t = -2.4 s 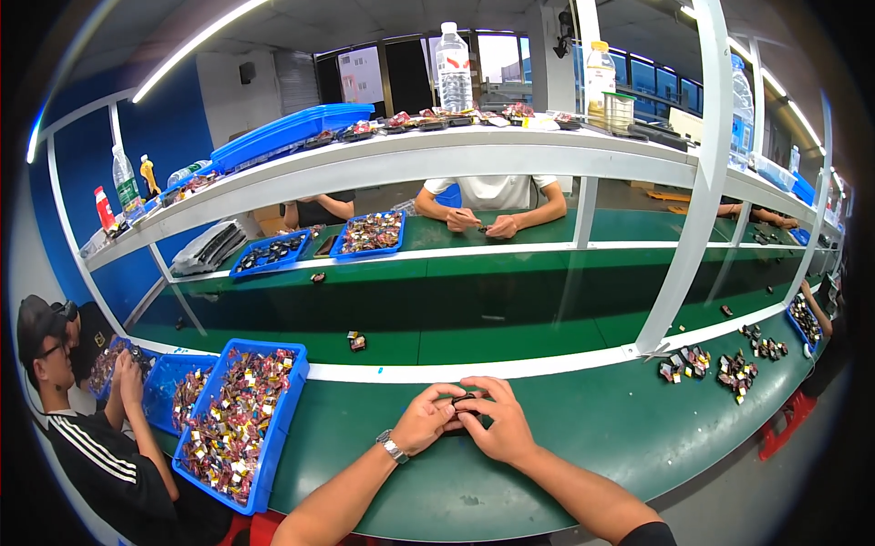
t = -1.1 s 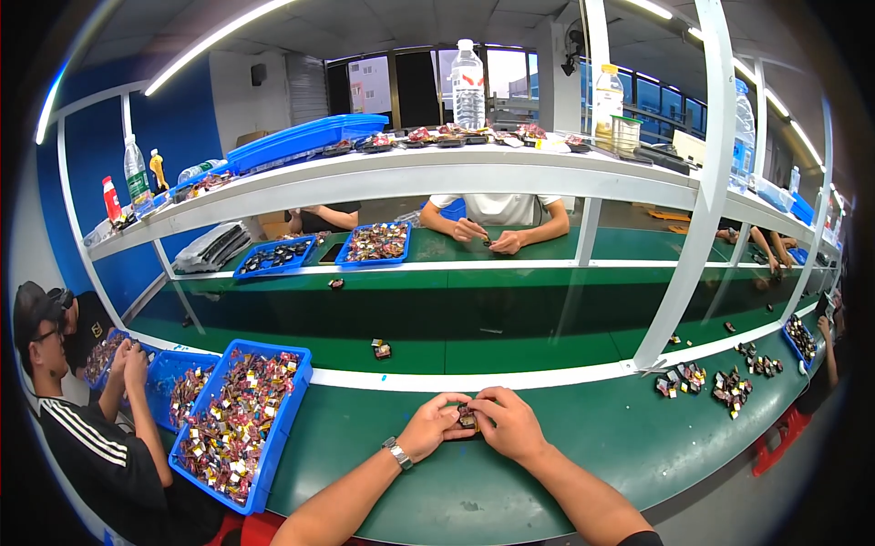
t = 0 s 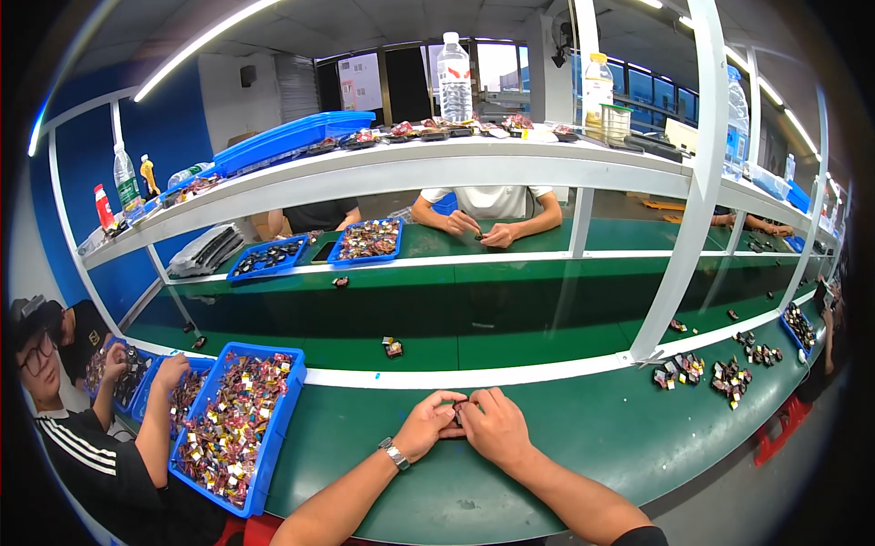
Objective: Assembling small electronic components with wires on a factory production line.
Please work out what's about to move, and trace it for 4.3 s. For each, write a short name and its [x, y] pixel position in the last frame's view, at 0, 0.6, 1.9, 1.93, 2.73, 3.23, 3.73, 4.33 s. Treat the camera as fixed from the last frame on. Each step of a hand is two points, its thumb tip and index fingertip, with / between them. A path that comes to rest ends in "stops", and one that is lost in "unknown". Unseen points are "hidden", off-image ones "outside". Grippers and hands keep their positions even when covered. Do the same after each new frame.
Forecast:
small black wired component: [458, 414] [481, 365] [515, 342] stops
small black wired component: [392, 347] [392, 347] [467, 426] [468, 428] [488, 412] [471, 407] stops
left hand: [454, 410]/[464, 399] [437, 394]/[439, 377] [449, 403]/[463, 407] [449, 405]/[464, 407] [474, 426]/[488, 399] [485, 422]/[495, 395] [466, 413]/[474, 395] [459, 412]/[466, 397]
right hand: [467, 412]/[471, 411] [475, 371]/[481, 363] [475, 429]/[465, 392] [475, 430]/[464, 394] [491, 412]/[496, 402] [501, 401]/[510, 402] [477, 416]/[479, 398] [474, 418]/[472, 410]

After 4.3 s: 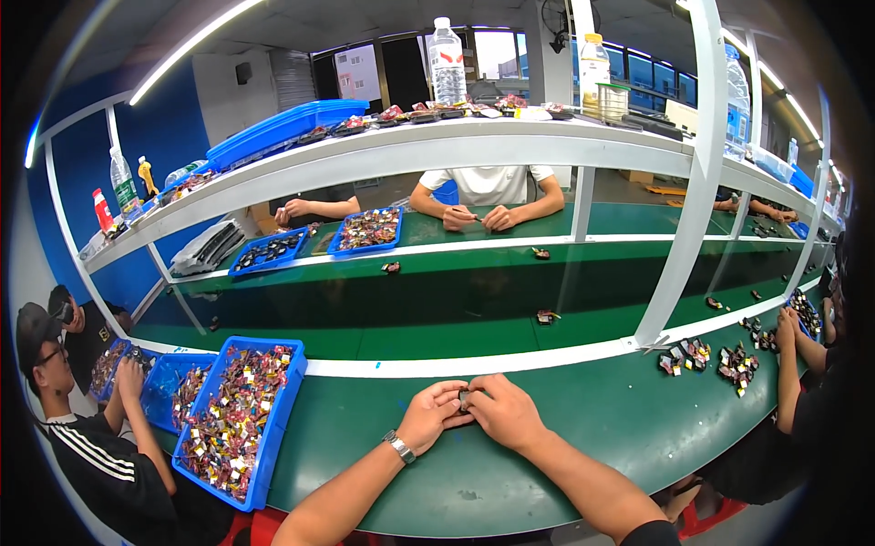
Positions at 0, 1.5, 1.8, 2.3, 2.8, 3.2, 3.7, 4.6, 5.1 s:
small black wired component: [465, 400] [477, 404] [477, 404] [477, 400] [478, 402] [473, 397] [467, 395] [481, 393] [487, 363]
left hand: [459, 401]/[465, 386] [459, 407]/[466, 391] [459, 405]/[467, 391] [457, 404]/[463, 392] [456, 404]/[465, 392] [456, 401]/[463, 391] [455, 400]/[459, 386] [456, 401]/[460, 388] [450, 392]/[451, 372]
right hand: [474, 407]/[471, 399] [470, 414]/[469, 406] [470, 413]/[467, 404] [467, 413]/[461, 403] [472, 414]/[468, 404] [470, 413]/[464, 401] [470, 403]/[469, 397] [472, 411]/[468, 394] [475, 380]/[476, 367]

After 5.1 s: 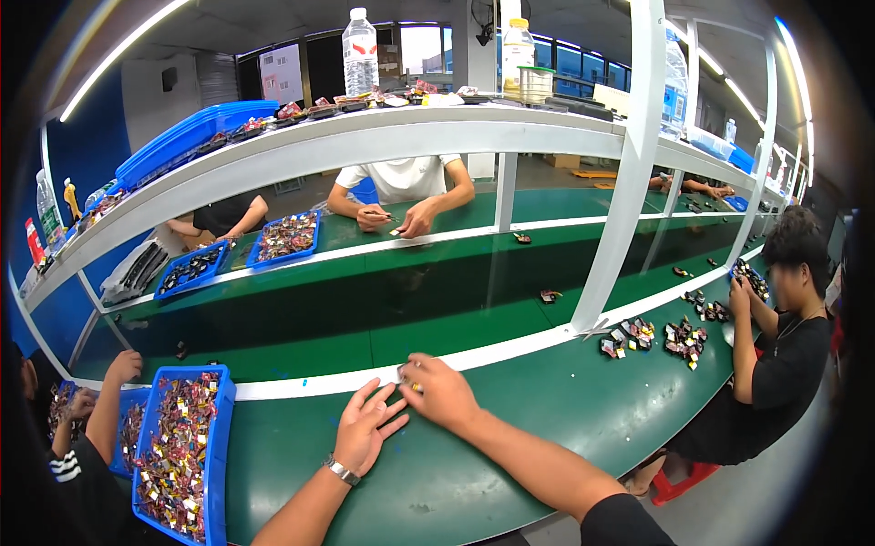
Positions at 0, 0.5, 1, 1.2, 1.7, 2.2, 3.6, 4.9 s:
small black wired component: [409, 378] [452, 343] stops
small black wired component: [611, 348] [611, 348] [605, 357] [552, 382] [407, 392] [404, 407] [388, 405] [389, 416]
left hand: [383, 404]/[382, 382] [398, 420]/[406, 413] [437, 446]/[443, 439] [444, 459]/[447, 448] [384, 400]/[383, 388] [398, 422]/[394, 420] [383, 401]/[395, 384] [392, 409]/[391, 400]
right hand: [407, 388]/[407, 373] [450, 356]/[456, 341] [594, 361]/[603, 357] [548, 389]/[553, 379] [412, 403]/[415, 390] [416, 415]/[415, 400] [409, 422]/[397, 405] [407, 414]/[408, 413]

